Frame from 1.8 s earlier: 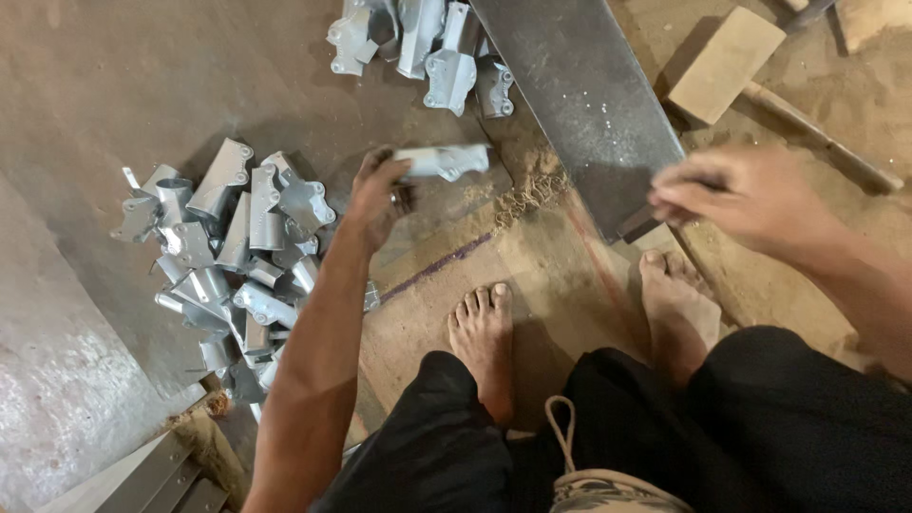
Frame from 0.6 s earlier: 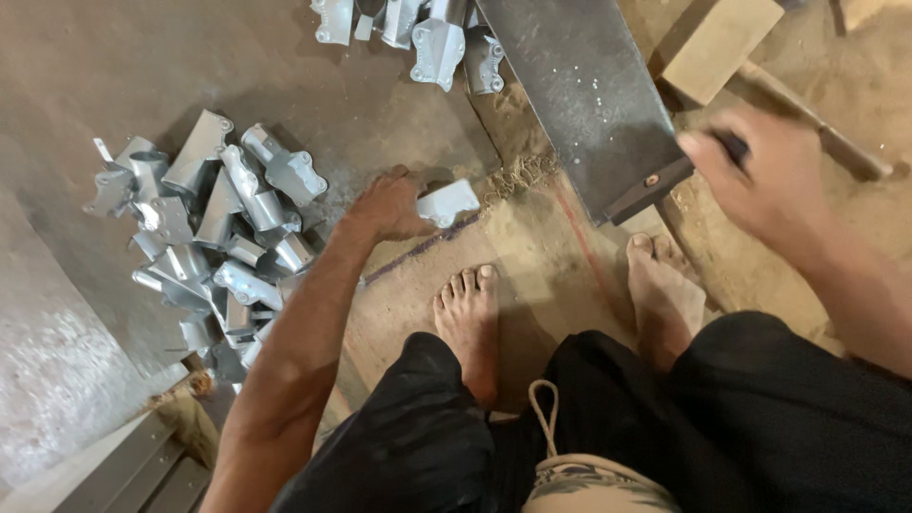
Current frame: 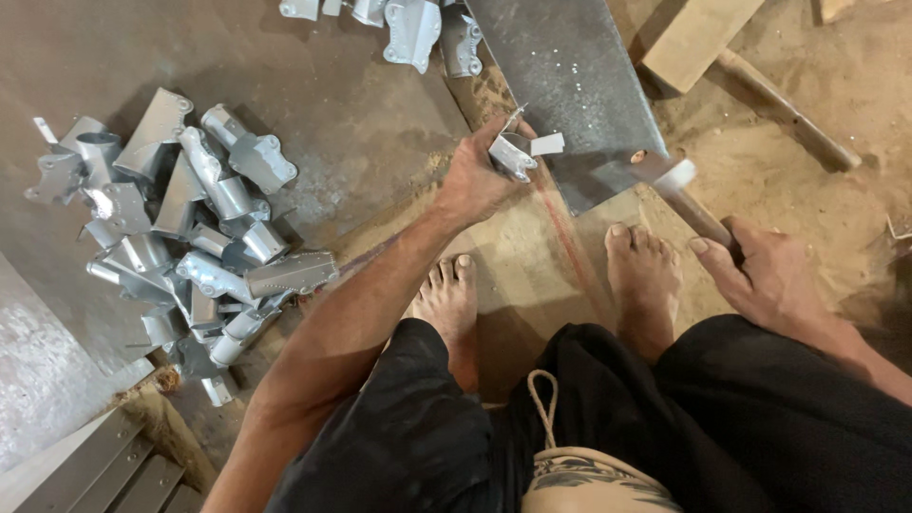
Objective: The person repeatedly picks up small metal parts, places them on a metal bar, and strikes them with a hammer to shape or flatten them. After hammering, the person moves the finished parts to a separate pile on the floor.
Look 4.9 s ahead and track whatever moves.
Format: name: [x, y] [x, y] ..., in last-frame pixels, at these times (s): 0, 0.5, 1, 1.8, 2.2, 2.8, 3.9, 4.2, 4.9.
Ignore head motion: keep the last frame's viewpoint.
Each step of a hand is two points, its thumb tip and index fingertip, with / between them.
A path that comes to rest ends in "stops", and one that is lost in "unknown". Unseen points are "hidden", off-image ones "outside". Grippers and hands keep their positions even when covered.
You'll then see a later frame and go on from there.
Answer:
steel hammer with wooden handle: [681, 197] [657, 168] [624, 163] [626, 173] [663, 134] [686, 147] [620, 183] stops
silver metal tube bracket: [516, 152] [524, 160] [524, 158] [522, 157] [522, 157] [485, 115] [300, 203] [260, 223] [260, 223]
silver metal tube bracket: [299, 7] [299, 7] [299, 7] [299, 7] [299, 7] [299, 7] [299, 7] [299, 7] [213, 34]
left hand: [533, 181]/[530, 145] [532, 193]/[530, 155] [530, 182]/[528, 152] [529, 182]/[524, 149] [520, 175]/[516, 146] [515, 140]/[487, 89] [244, 163]/[175, 113] [266, 130]/[254, 116] [161, 87]/[164, 72]
right hand: [697, 245]/[720, 245] [688, 231]/[714, 232] [655, 222]/[686, 213] [657, 225]/[694, 217] [678, 196]/[705, 223] [679, 204]/[704, 198] [645, 246]/[643, 255] [653, 268]/[643, 268] [633, 211]/[633, 205]

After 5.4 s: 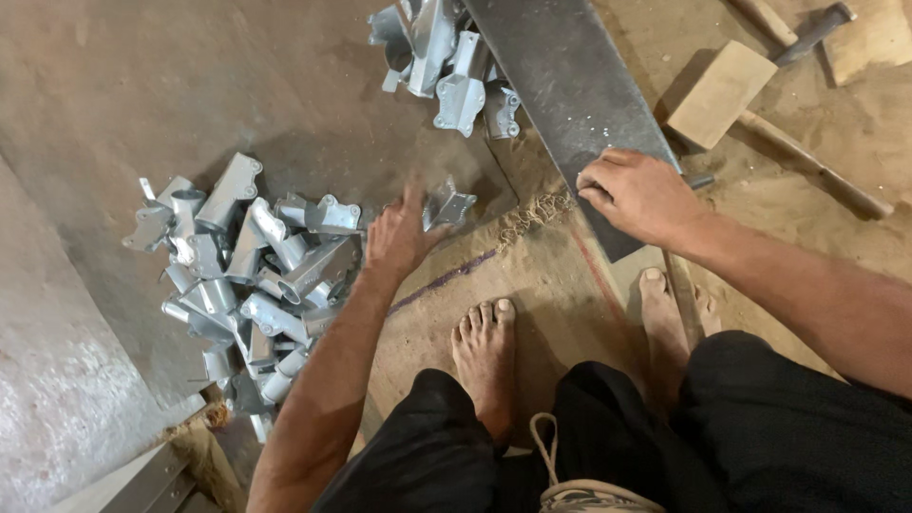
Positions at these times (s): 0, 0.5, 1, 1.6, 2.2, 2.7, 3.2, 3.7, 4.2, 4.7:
steel hammer with wooden handle: [675, 259] [675, 259] [711, 234] [694, 202] [658, 208] [641, 202] [784, 255] [747, 165] [687, 174] [678, 243]
silver metal tube bracket: [446, 208] [453, 189] [535, 181] [550, 195] [552, 195] [551, 194] [548, 193] [563, 157] [569, 152] [263, 228]
left hand: [449, 224]/[412, 167] [477, 226]/[453, 199] [554, 203]/[549, 173] [560, 214]/[554, 189] [563, 218]/[558, 189] [563, 213]/[551, 186] [561, 216]/[549, 189] [580, 183]/[556, 130] [584, 185]/[562, 132] [277, 233]/[216, 189]
right hand: [586, 198]/[587, 189] [685, 224]/[705, 223] [727, 284]/[747, 285] [719, 268]/[741, 266] [692, 260]/[729, 257] [683, 256]/[718, 252] [685, 249]/[707, 227] [744, 231]/[767, 233] [684, 231]/[721, 222] [737, 227]/[725, 233]

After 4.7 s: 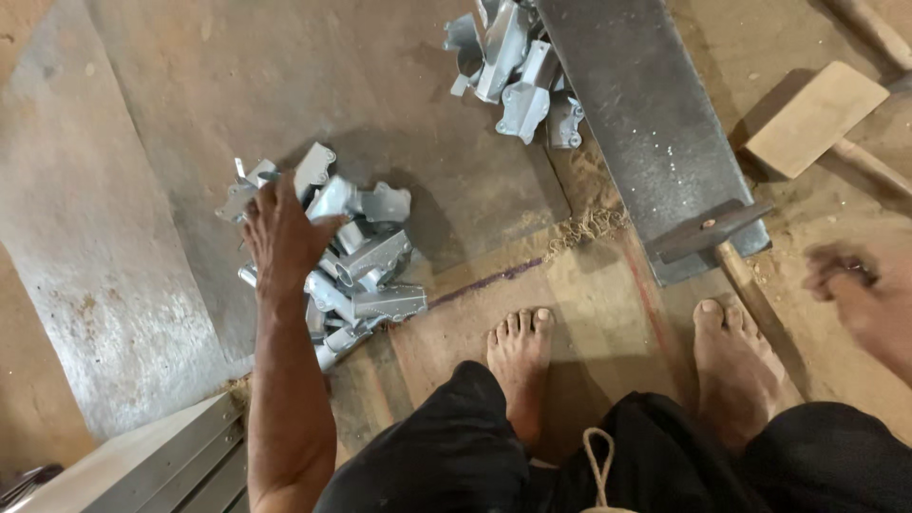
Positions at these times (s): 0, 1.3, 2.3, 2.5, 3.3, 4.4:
steel hammer with wooden handle: [724, 252] [724, 252] [736, 250] [746, 238] [682, 235] [817, 192]
silver metal tube bracket: [463, 50] [482, 263] [604, 223] stops
left hand: [341, 219]/[295, 174] [459, 260]/[460, 221] [614, 253]/[621, 222] [613, 251]/[621, 220] [614, 252]/[621, 217] [611, 248]/[613, 216]
right hand: [819, 266]/[804, 272] [650, 220]/[653, 209] [793, 323]/[824, 318] [789, 311]/[810, 315] [751, 308]/[788, 298] [814, 260]/[822, 277]

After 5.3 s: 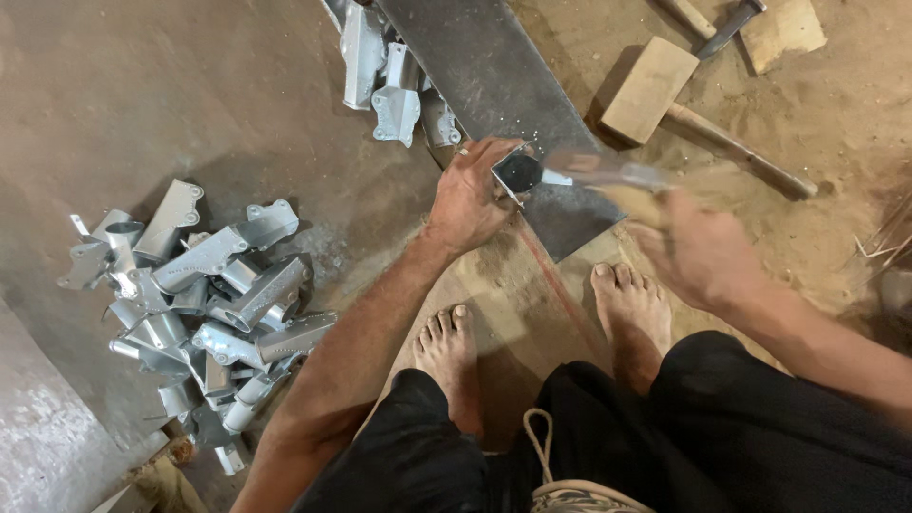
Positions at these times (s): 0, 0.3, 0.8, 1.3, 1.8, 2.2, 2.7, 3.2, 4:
steel hammer with wooden handle: [620, 188] [611, 195] [591, 224] [591, 224] [591, 224] [591, 224] [591, 224] [600, 210] [607, 172]
silver metal tube bracket: [519, 172] [443, 189] [324, 255] stops
silver metal tube bracket: hidden hidden outside outside [197, 9] [209, 123] [398, 167] [478, 176] [492, 184]
left hand: [522, 200]/[523, 149] [438, 218]/[426, 164] [243, 67]/[230, 40] outside [201, 4]/[205, 2] [203, 123]/[248, 92] [449, 204]/[436, 170] [503, 193]/[495, 172] [501, 204]/[495, 180]
right hand: [647, 237]/[676, 214] [633, 247]/[645, 262] [691, 213]/[677, 213] [739, 310]/[741, 315] [725, 288]/[733, 298] [642, 196]/[643, 199] [521, 183]/[525, 170] [640, 286]/[661, 266] [661, 251]/[680, 252]

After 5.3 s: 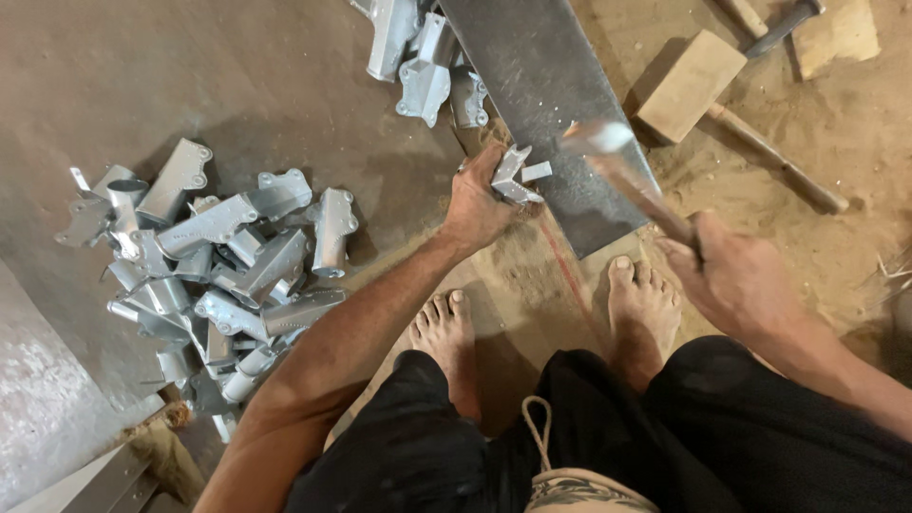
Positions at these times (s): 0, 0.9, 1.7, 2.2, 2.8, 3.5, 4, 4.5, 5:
steel hammer with wooden handle: [620, 171] [593, 186] [627, 179] [683, 170] [624, 219] stops
silver metal tube bracket: [514, 177] [514, 175] [499, 171] [546, 129] [289, 189] [306, 148] stops
silver metal tube bracket: outside outside outside outside outside [339, 14] [391, 47] [455, 123] [487, 176]
left hand: [527, 192]/[513, 165] [529, 192]/[515, 165] [515, 185]/[487, 141] [561, 162]/[543, 105] [295, 196]/[272, 139] outside [368, 113]/[383, 81] [421, 128]/[470, 138] [507, 213]/[505, 167]
right hand: [666, 248]/[696, 241] [657, 256]/[688, 247] [658, 238]/[681, 231] [687, 223]/[706, 216] [697, 226]/[698, 238] [674, 317]/[673, 318] [598, 184]/[591, 174] [555, 157]/[559, 158] [625, 196]/[627, 190]

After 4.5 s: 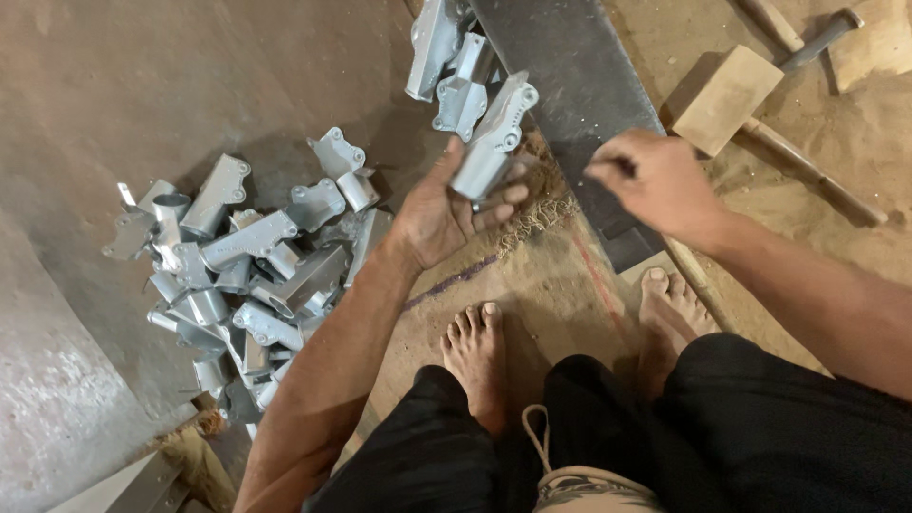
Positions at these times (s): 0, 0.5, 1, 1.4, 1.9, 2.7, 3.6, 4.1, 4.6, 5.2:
steel hammer with wooden handle: [670, 245] [670, 245] [655, 224] [664, 194] [630, 199] [642, 214] [613, 198] [717, 223] [707, 160] [659, 180]
silver metal tube bracket: [493, 140] [521, 191] [540, 191] [545, 193] [542, 197] [538, 198] [540, 196] [538, 191] [520, 128] [565, 147]
left hand: [460, 146]/[506, 154] [541, 227]/[539, 181] [545, 223]/[550, 188] [556, 223]/[547, 185] [552, 225]/[550, 182] [547, 224]/[547, 181] [543, 219]/[544, 170] [542, 219]/[543, 177] [560, 169]/[544, 112] [573, 179]/[573, 125]
right hand: [591, 172]/[593, 172] [663, 211]/[662, 205] [708, 299]/[730, 290] [716, 270]/[734, 274] [688, 274]/[711, 267] [678, 274]/[713, 261] [680, 269]/[711, 263] [703, 255]/[714, 256] [729, 232]/[748, 234] [685, 235]/[715, 236]

